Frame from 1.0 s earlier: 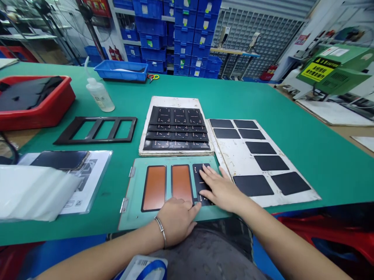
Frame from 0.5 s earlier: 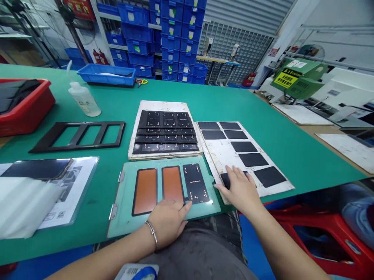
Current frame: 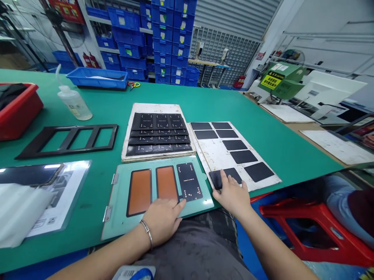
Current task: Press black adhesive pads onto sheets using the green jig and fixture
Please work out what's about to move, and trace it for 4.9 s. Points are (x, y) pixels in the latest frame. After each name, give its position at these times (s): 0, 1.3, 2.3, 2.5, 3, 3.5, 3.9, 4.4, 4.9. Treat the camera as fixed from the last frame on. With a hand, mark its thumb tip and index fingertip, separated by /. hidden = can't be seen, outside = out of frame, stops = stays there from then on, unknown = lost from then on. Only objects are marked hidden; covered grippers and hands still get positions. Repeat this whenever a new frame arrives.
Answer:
black adhesive pad: (225, 177) (166, 184) (163, 185) (166, 186) (164, 185) (165, 189) stops
black adhesive pad: (206, 135) (206, 135) (206, 135) (206, 135) (206, 135) (205, 134) (205, 134) (191, 137) (137, 190)
left hand: (180, 218)/(185, 202) (161, 219)/(157, 187) (158, 221)/(160, 197) (159, 224)/(163, 205) (164, 222)/(169, 205) (166, 228)/(176, 202) (165, 228)/(176, 202) (165, 229)/(174, 204) (134, 231)/(129, 194)
right hand: (216, 189)/(222, 171) (175, 168)/(175, 151) (166, 170)/(163, 166) (168, 172)/(162, 167) (163, 190)/(162, 177) (193, 136)/(204, 129) (199, 133)/(203, 123) (191, 127)/(196, 112) (136, 175)/(139, 165)

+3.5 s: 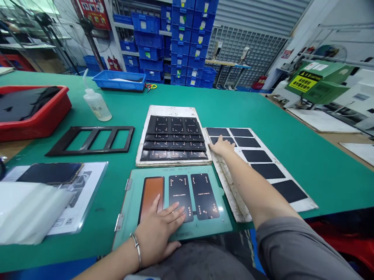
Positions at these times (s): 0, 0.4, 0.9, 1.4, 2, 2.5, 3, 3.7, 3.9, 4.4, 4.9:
black adhesive pad: (223, 141) (224, 141) (210, 147) (150, 202) (151, 204) (150, 205) stops
green hinged jig plate with three windows: (174, 203) (174, 203) (174, 203) (174, 203) (174, 203) (174, 203) (174, 203) (186, 198) (138, 166) (28, 212) (28, 212)
left hand: (178, 247)/(190, 218) (177, 247)/(190, 218) (178, 250)/(188, 220) (144, 243)/(141, 202) (146, 244)/(142, 201) (145, 244)/(148, 217) (185, 248)/(178, 204) (171, 245)/(169, 197) (118, 242)/(107, 200) (89, 270)/(106, 279) (110, 246)/(120, 215)
right hand: (210, 142)/(222, 135) (217, 140)/(221, 129) (212, 136)/(218, 118) (150, 184)/(154, 172) (153, 188)/(153, 177) (154, 214)/(152, 195) (177, 182)/(173, 163) (219, 178)/(217, 151) (201, 183)/(198, 156) (147, 210)/(145, 179) (127, 197)/(134, 195)

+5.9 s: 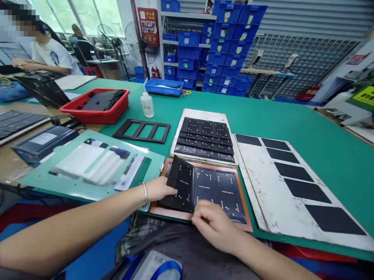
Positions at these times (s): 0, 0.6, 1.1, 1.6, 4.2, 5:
black adhesive pad: (229, 194) (237, 182) (228, 123) (219, 125) stops
black adhesive pad: (205, 188) (219, 173) (211, 120) (206, 123) stops
black adhesive pad: (183, 184) (199, 158) (196, 117) (193, 120) stops
black three-window frame sheet: (202, 191) (209, 172) (209, 121) (204, 123) stops
left hand: (180, 193)/(178, 192) (208, 162)/(207, 162) (194, 121)/(191, 122) (185, 122)/(183, 121) (142, 138)/(141, 137) (143, 134)/(141, 135)
right hand: (194, 216)/(197, 228) (252, 196)/(232, 201) (233, 128)/(236, 131) (224, 130)/(226, 133) unknown

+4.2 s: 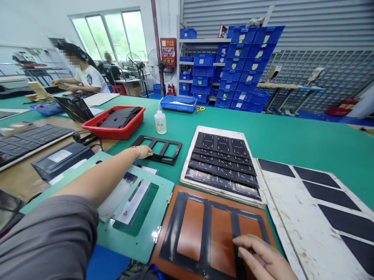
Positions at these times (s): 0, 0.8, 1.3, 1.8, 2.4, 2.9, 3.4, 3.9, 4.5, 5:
black three-window frame sheet: (157, 149) (158, 149) (158, 149) (158, 134) (214, 205) (279, 256) (225, 244) (224, 248) (226, 248) (227, 247)
left hand: (153, 156)/(153, 154) (155, 153)/(153, 153) (154, 152)/(153, 152) (153, 136)/(150, 136) (218, 196)/(214, 197) (208, 211)/(217, 211) (170, 253)/(173, 256) (168, 271)/(172, 270) outside/(182, 267) outside

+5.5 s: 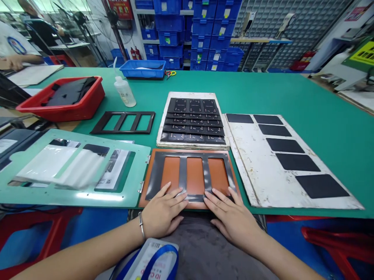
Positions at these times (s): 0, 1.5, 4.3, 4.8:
left hand: (182, 216)/(190, 204) (187, 173)/(183, 155) (148, 179)/(148, 159) (147, 179)/(145, 160)
right hand: (216, 216)/(203, 201) (213, 166)/(217, 152) unknown

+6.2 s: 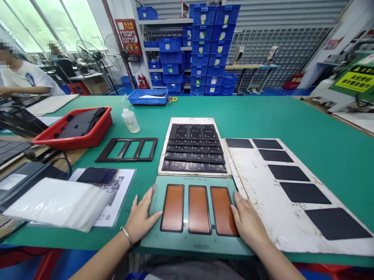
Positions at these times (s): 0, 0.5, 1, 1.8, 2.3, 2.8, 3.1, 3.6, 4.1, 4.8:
black adhesive pad: (239, 143) (239, 143) (237, 141) (239, 142) (237, 143) (252, 140) (234, 172) (228, 208) stops
left hand: (158, 209)/(151, 187) (156, 207)/(153, 187) (173, 212)/(174, 190) (174, 212)/(175, 191) (173, 215)/(174, 191) (180, 220)/(176, 192) (205, 238)/(201, 191) (209, 246)/(210, 194) (210, 244)/(209, 193) (205, 242)/(213, 196)
right hand: (233, 205)/(233, 192) (238, 174)/(240, 162) (223, 142)/(236, 137) (226, 143)/(237, 134) (225, 144)/(236, 135) (250, 131)/(254, 118) (240, 158)/(241, 142) (228, 192)/(226, 184) (226, 198)/(221, 186) (288, 205)/(291, 187)

